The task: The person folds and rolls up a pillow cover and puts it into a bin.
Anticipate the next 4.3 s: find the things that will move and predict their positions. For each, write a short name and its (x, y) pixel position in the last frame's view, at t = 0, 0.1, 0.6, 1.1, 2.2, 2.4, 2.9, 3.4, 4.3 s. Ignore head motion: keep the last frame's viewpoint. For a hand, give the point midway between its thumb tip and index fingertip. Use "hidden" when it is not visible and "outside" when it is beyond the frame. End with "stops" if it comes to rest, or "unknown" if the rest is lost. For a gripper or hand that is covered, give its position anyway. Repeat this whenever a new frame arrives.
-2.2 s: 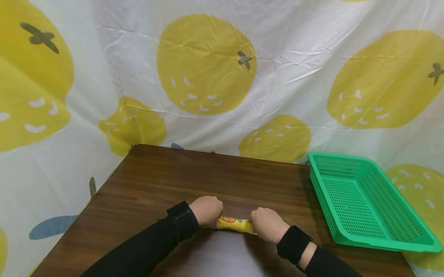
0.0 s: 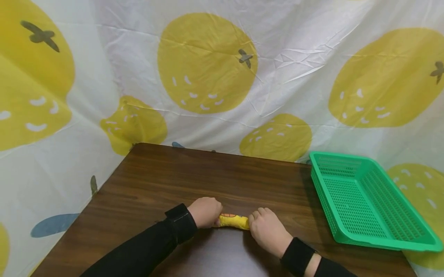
yellow patterned pillow cover: (233, 221) (233, 220) (232, 219) (232, 219) (229, 229) (234, 223) (241, 219) (246, 217) (255, 204)
left hand: (214, 215) (213, 215) (214, 212) (217, 215) (215, 229) (222, 226) (230, 223) (234, 219) (249, 224)
right hand: (248, 217) (248, 216) (245, 218) (246, 218) (244, 207) (248, 193) (261, 180) (239, 206) (249, 205)

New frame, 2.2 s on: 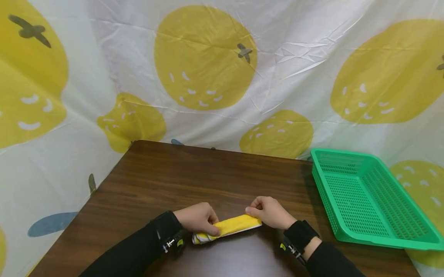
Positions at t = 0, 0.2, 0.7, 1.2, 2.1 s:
yellow patterned pillow cover: (228, 228) (234, 222) (241, 218) (245, 217) (254, 203)
left hand: (214, 228) (221, 225) (229, 222) (234, 218) (249, 223)
right hand: (244, 205) (248, 192) (261, 179) (239, 205) (249, 204)

